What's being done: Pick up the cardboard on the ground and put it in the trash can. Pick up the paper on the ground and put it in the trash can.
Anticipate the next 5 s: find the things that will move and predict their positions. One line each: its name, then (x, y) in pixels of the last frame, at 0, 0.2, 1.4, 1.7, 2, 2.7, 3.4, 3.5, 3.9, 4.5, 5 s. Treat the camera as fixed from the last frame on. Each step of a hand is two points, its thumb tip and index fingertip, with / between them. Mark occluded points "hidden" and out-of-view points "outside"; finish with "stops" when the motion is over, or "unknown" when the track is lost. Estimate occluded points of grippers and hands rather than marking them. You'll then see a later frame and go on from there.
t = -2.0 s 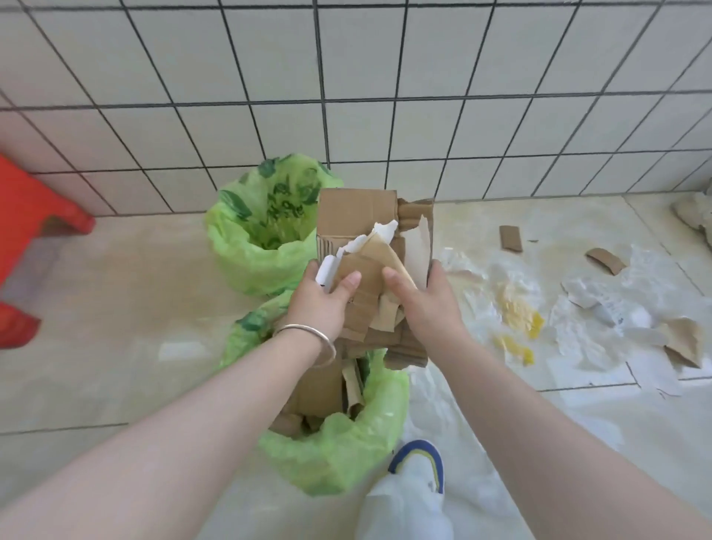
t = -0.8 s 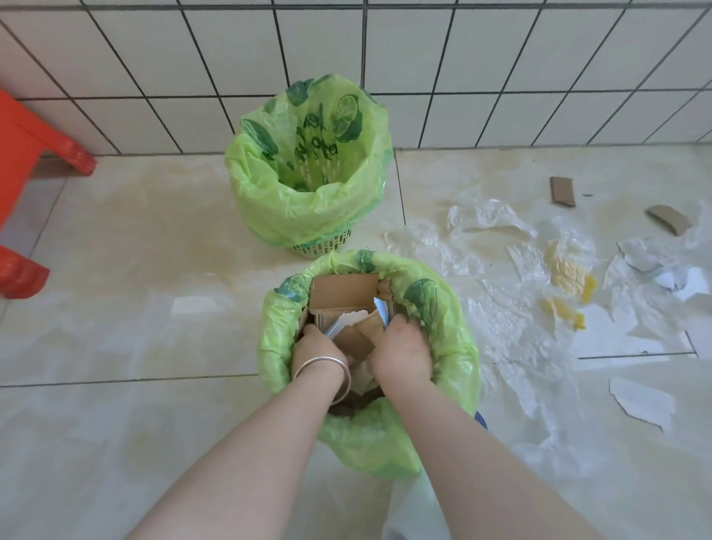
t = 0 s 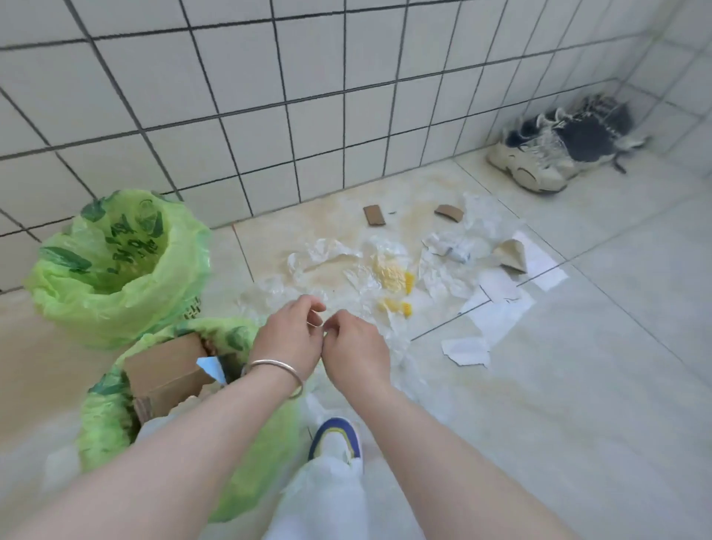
small white paper scrap: (466, 351) (466, 351) (466, 351) (466, 351) (466, 351) (475, 355) (469, 308) (472, 301) (482, 278) (483, 268) (455, 237)
torn white card sheet: (497, 285) (497, 285) (497, 285) (497, 285) (497, 285) (497, 285) (497, 285) (497, 285) (497, 285) (497, 284) (468, 249)
left hand: (316, 326)/(323, 307) (387, 323)/(395, 314) (468, 332)/(459, 316) (471, 344)/(462, 319) (467, 339)/(458, 314) (463, 347)/(458, 328) (459, 311)/(459, 309) (464, 305)/(463, 306) (487, 281)/(482, 287) (487, 271)/(489, 277) (460, 239)/(443, 234)
right hand: (337, 323)/(328, 321) (407, 323)/(394, 326) (481, 306)/(468, 302) (478, 305)/(467, 303) (484, 310)/(471, 309) (482, 313)/(471, 313) (482, 293)/(483, 301) (484, 291)/(484, 299) (502, 273)/(506, 272) (508, 279)/(501, 281) (501, 251)/(516, 237)

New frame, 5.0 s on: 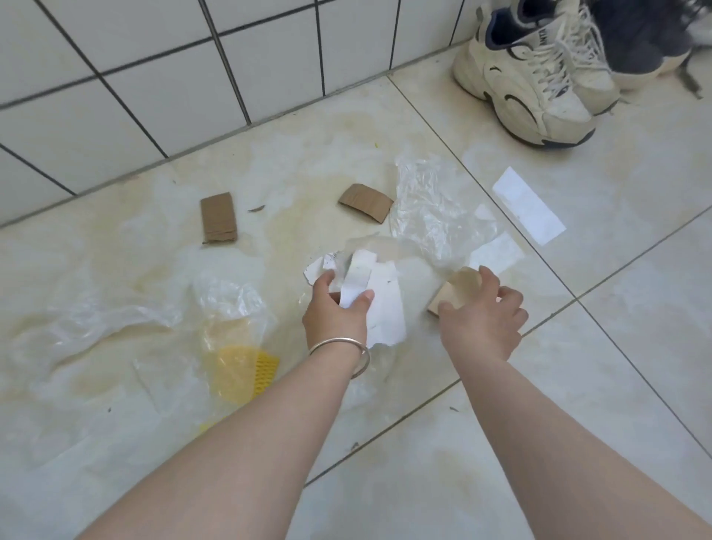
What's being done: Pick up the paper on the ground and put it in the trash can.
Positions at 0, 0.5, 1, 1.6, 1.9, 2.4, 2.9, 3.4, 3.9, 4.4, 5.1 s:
small white paper scrap: (357, 278) (332, 256) (334, 270) (246, 255) (221, 233) (221, 209) (237, 217) (242, 198) (285, 189) (289, 205) (268, 259)
torn white card sheet: (384, 303) (359, 286) (354, 302) (278, 291) (248, 267) (247, 243) (254, 242) (270, 231) (315, 214) (315, 228) (289, 280)
folded tan paper: (454, 293) (413, 291) (392, 291) (343, 265) (310, 238) (277, 206) (293, 219) (318, 213) (352, 194) (341, 192) (334, 243)
crumpled printed paper: (322, 268) (315, 263) (308, 258) (216, 248) (187, 224) (196, 208) (211, 204) (213, 188) (260, 184) (266, 199) (239, 244)
small flat cardboard rectangle: (219, 218) (219, 218) (219, 218) (219, 218) (219, 218) (212, 216) (206, 214) (223, 213) (240, 212) (257, 211) hidden
small curved cardboard piece: (366, 203) (366, 203) (366, 203) (366, 203) (366, 203) (366, 203) (366, 203) (366, 203) hidden hidden (335, 291)
left hand: (364, 287)/(338, 269) (337, 264)/(331, 271) (336, 281)/(330, 288) (255, 264)/(222, 228) (232, 248)/(211, 262) (223, 220)/(205, 228) (233, 225)/(223, 225) (254, 208)/(242, 214) (296, 196)/(277, 192) (297, 213)/(281, 220) (267, 266)/(256, 257)
right hand: (449, 302)/(484, 269) (421, 294)/(449, 268) (377, 296)/(389, 288) (323, 263)/(339, 266) (294, 237)/(309, 241) (264, 208)/(278, 212) (275, 228)/(296, 230) (306, 222)/(312, 220) (341, 190)/(349, 199) (338, 202)/(355, 197) (323, 261)/(326, 258)

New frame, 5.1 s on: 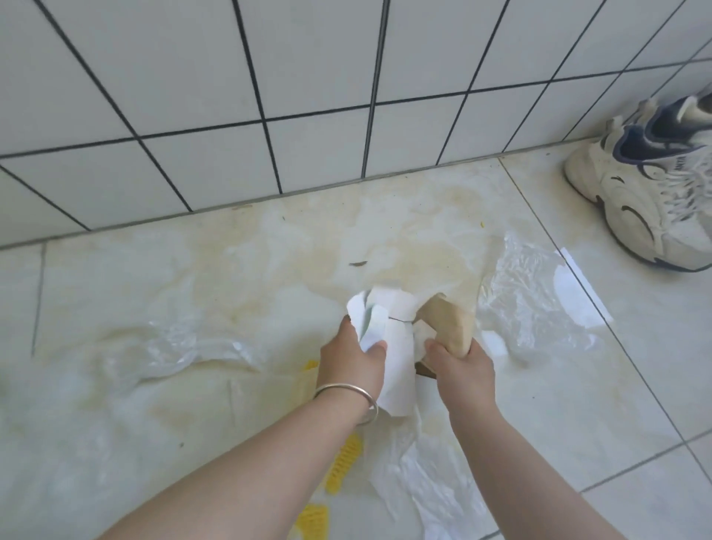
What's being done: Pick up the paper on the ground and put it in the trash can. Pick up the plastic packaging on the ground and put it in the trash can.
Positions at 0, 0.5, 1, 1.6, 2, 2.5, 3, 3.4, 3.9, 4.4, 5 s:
small white paper scrap: (375, 326) (276, 455) hidden hidden hidden outside hidden hidden hidden hidden hidden
torn white card sheet: (397, 356) (323, 490) hidden hidden hidden outside outside hidden hidden hidden hidden
folded tan paper: (445, 325) (386, 429) hidden hidden hidden outside outside hidden hidden hidden hidden
crumpled printed paper: (357, 308) (246, 432) hidden hidden hidden outside outside hidden hidden hidden hidden
small curved cardboard piece: (425, 369) (357, 517) hidden hidden hidden hidden hidden hidden hidden hidden hidden
left hand: (378, 335)/(360, 319) (278, 482)/(261, 452) unknown
right hand: (433, 342)/(433, 338) (362, 467)/(368, 470) unknown

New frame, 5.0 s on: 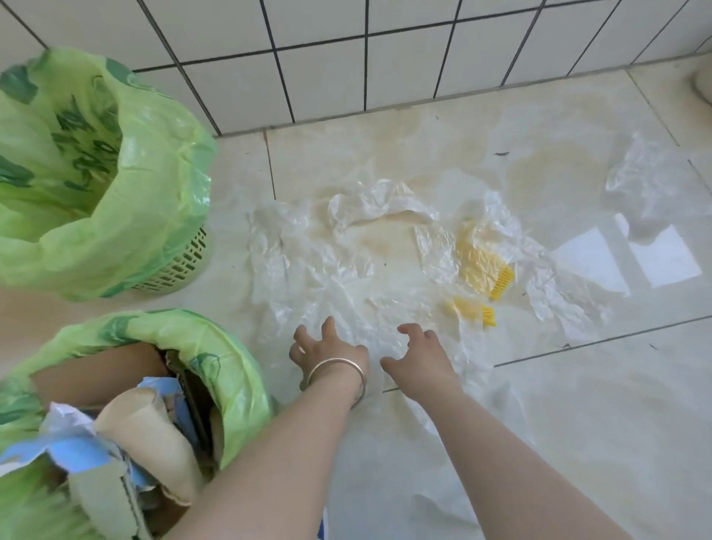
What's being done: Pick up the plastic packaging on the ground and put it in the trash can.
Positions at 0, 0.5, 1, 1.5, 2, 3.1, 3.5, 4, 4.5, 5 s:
clear plastic wrapper: (339, 315) (339, 315) (334, 311) (364, 220) (240, 162) (66, 147) (121, 201) (75, 208) (75, 208) hidden
left hand: (350, 346)/(325, 315) (333, 362)/(287, 335) (343, 342)/(355, 334) (360, 251)/(363, 272) (242, 191)/(218, 184) (76, 195)/(96, 174) (136, 231)/(128, 221) (39, 153)/(76, 154) (317, 207)/(347, 210) (399, 411)/(400, 370)
right hand: (386, 356)/(399, 324) (347, 367)/(364, 329) (349, 346)/(347, 323) (353, 285)/(361, 290) (246, 184)/(279, 211) (116, 160)/(103, 143) (149, 218)/(158, 214) (54, 122)/(65, 123) (339, 183)/(338, 192) (469, 417)/(471, 395)

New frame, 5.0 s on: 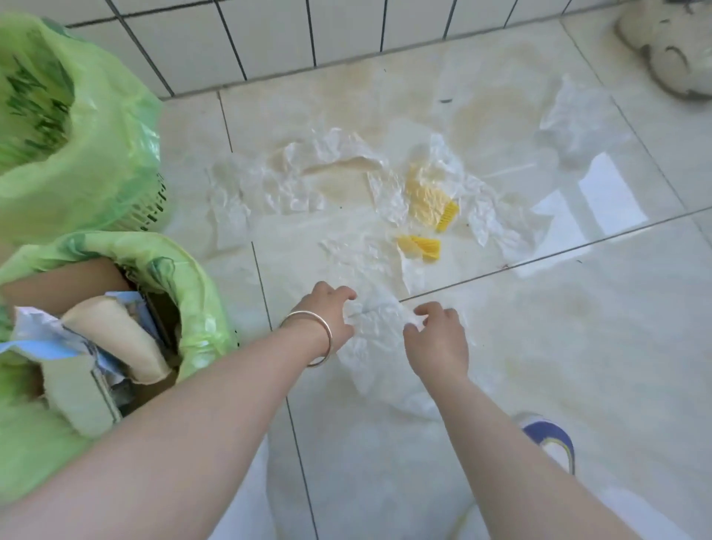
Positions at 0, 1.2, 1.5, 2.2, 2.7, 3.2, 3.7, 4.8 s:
bunch of clear plastic film: (384, 351) (387, 332) (396, 307) (393, 255) (401, 235) (401, 241) (411, 237) (386, 219)
large yellow mesh sleeve: (434, 208) (434, 208) (434, 208) (434, 208) (434, 208) (437, 225) (440, 221) (459, 263)
small yellow mesh sleeve: (419, 246) (419, 246) (419, 246) (419, 246) (432, 236) hidden hidden hidden
left hand: (353, 323)/(354, 292) (368, 334)/(363, 325) (377, 311)/(367, 314) (382, 263)/(380, 267) (393, 247)/(394, 241) (398, 251)/(398, 238) (412, 244)/(409, 251) (378, 232)/(376, 244)
right hand: (414, 321)/(417, 306) (438, 363)/(439, 343) (410, 316)/(407, 318) (401, 256)/(410, 255) (418, 248)/(423, 230) (406, 252)/(409, 236) (411, 250)/(435, 214) (395, 229)/(390, 229)

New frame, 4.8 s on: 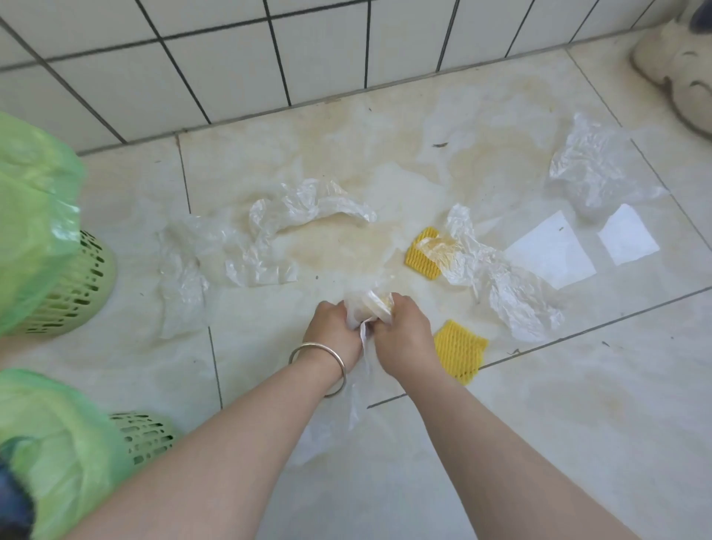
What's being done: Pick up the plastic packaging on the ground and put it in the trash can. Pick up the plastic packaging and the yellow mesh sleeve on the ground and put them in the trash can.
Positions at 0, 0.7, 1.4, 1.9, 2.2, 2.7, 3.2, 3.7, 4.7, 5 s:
bunch of clear plastic film: (367, 308) outside outside outside outside outside outside hidden hidden hidden
large yellow mesh sleeve: (459, 351) (459, 351) (459, 351) (459, 351) (459, 351) (459, 351) (459, 351) (456, 350) (441, 278) (448, 256)
left hand: (359, 320)/(357, 332) (50, 215)/(99, 230) outside outside unknown
right hand: (379, 319)/(373, 316) (1, 183)/outside outside outside/(8, 223) unknown

